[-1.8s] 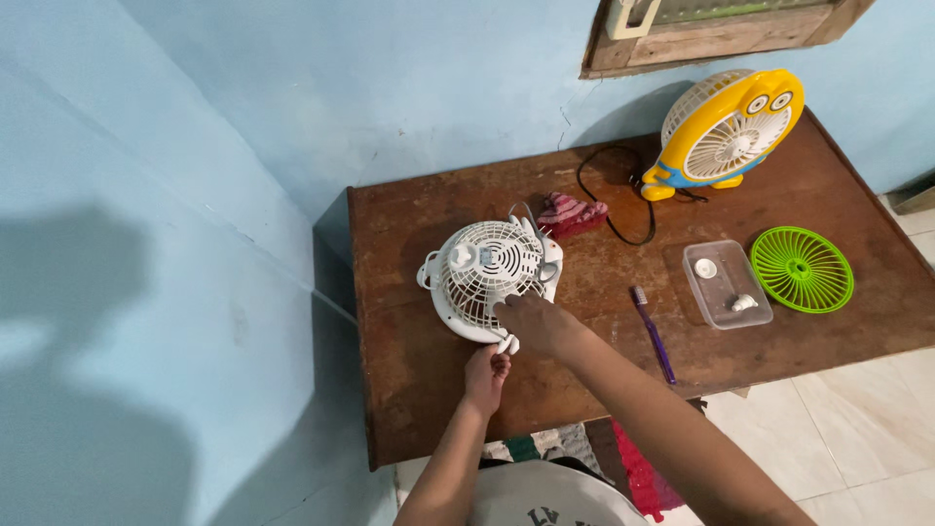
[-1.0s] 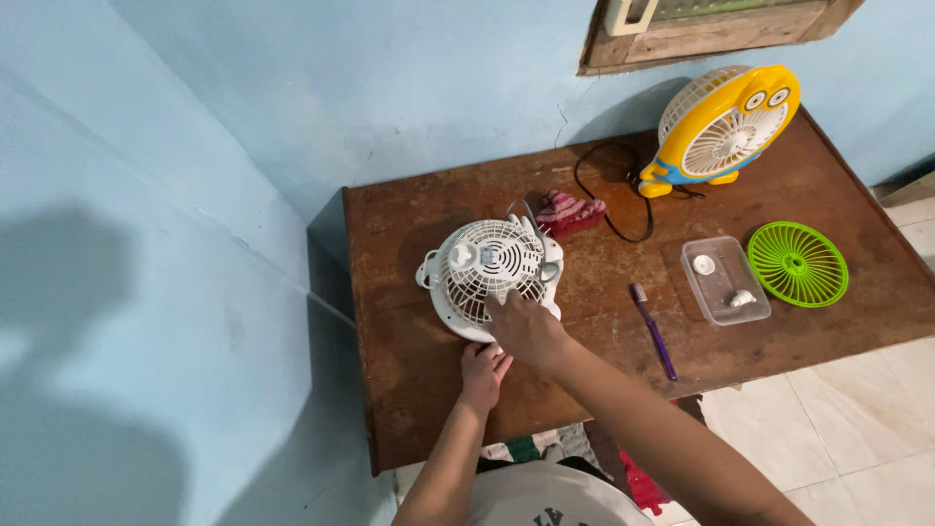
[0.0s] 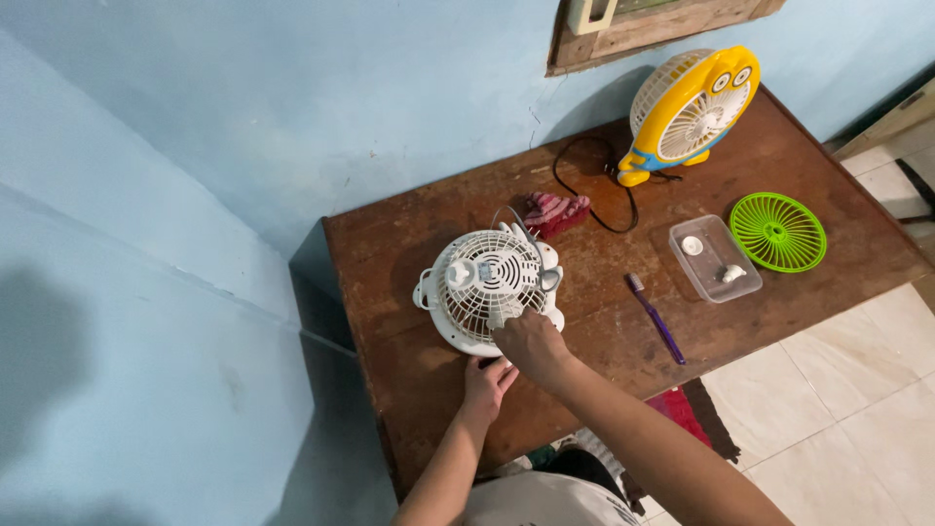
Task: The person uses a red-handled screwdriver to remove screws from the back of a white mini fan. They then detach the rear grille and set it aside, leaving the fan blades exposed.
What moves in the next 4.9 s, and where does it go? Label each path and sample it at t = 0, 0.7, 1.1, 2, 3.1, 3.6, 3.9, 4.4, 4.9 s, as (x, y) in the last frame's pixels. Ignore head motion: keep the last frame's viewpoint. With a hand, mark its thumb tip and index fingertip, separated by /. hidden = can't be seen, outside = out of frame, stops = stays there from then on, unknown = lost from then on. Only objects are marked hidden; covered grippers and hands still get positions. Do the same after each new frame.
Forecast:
left hand: (505, 357)/(492, 347) (499, 356)/(495, 348) (500, 362)/(497, 354) (494, 366)/(476, 355) (491, 368)/(489, 365) (492, 363)/(493, 361) (495, 364)/(497, 361) (494, 364)/(494, 360) (477, 350)/(479, 347)
right hand: (516, 346)/(511, 342) (509, 355)/(503, 321) (508, 351)/(503, 349) (509, 343)/(507, 330) (496, 367)/(492, 335) (512, 371)/(504, 352) (509, 363)/(500, 336) (513, 358)/(509, 356) (544, 339)/(551, 314)

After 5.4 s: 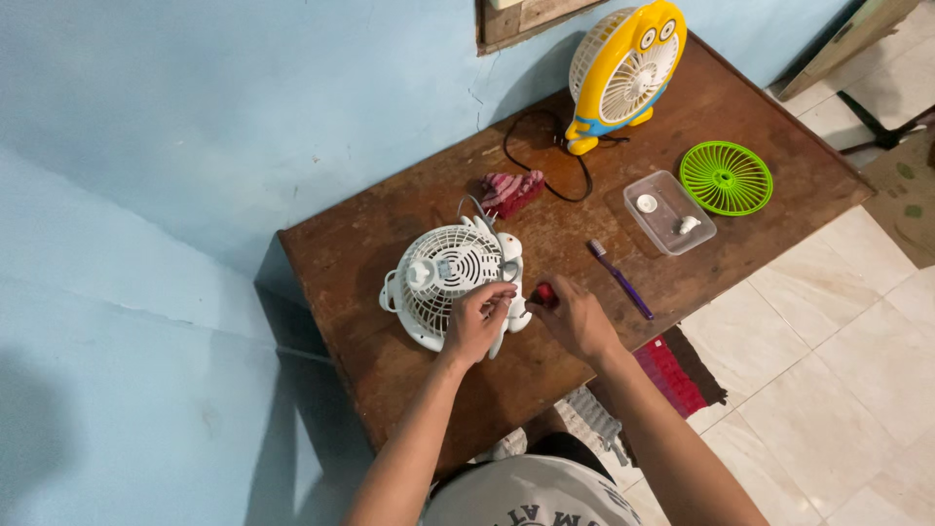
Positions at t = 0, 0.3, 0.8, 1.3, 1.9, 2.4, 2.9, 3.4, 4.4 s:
left hand: (508, 300)/(513, 289) (518, 294)/(525, 281) (543, 309)/(531, 294) (547, 303)/(539, 295) (545, 301)/(535, 286) (543, 307)/(540, 289) (538, 309)/(549, 294) (530, 308)/(543, 289) (546, 306)/(527, 297)

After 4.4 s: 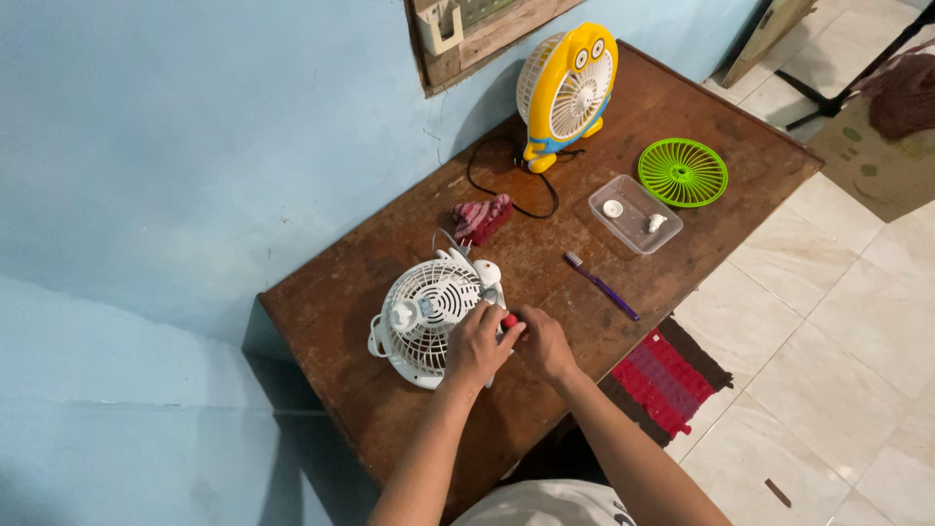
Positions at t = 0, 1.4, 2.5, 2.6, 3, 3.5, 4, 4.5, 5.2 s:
left hand: (522, 325)/(503, 320) (527, 331)/(528, 315) (533, 321)/(527, 307) (535, 319)/(527, 306) (526, 319)/(524, 302) (531, 322)/(526, 298) (528, 320)/(529, 299) (528, 321)/(517, 298) (529, 332)/(532, 307)

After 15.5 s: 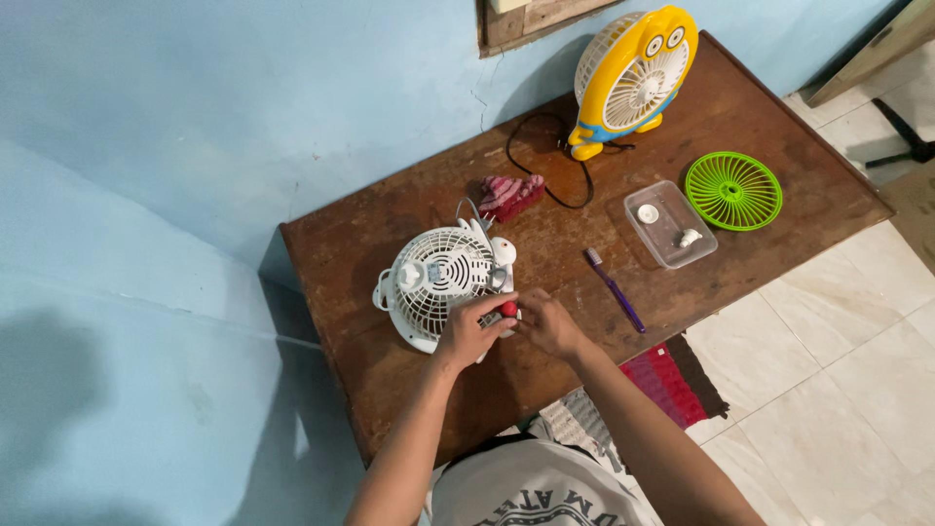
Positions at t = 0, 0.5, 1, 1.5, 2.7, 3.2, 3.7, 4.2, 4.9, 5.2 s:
white mini fan: (447, 285) (447, 285) (447, 285) (447, 285) (447, 285) (447, 285) (447, 285) (447, 285) (438, 261) (440, 245)
red-handled screwdriver: (507, 310) (503, 309) (497, 316) (499, 319) (502, 317) (543, 274) (589, 266) (577, 251) (579, 277) (579, 277)
left hand: (517, 323)/(514, 293) (518, 320)/(520, 296) (516, 326)/(516, 302) (512, 330)/(523, 299) (517, 325)/(512, 305) (506, 315)/(499, 304) (517, 335)/(515, 329) (461, 356)/(448, 352) (437, 330)/(425, 322) (445, 305)/(413, 286)
right hand: (512, 325)/(508, 302) (509, 327)/(505, 308) (515, 331)/(512, 316) (508, 337)/(504, 323) (506, 338)/(505, 316) (529, 298)/(543, 287) (584, 285)/(590, 272) (560, 282)/(559, 258) (488, 312)/(486, 281) (480, 293)/(484, 273)

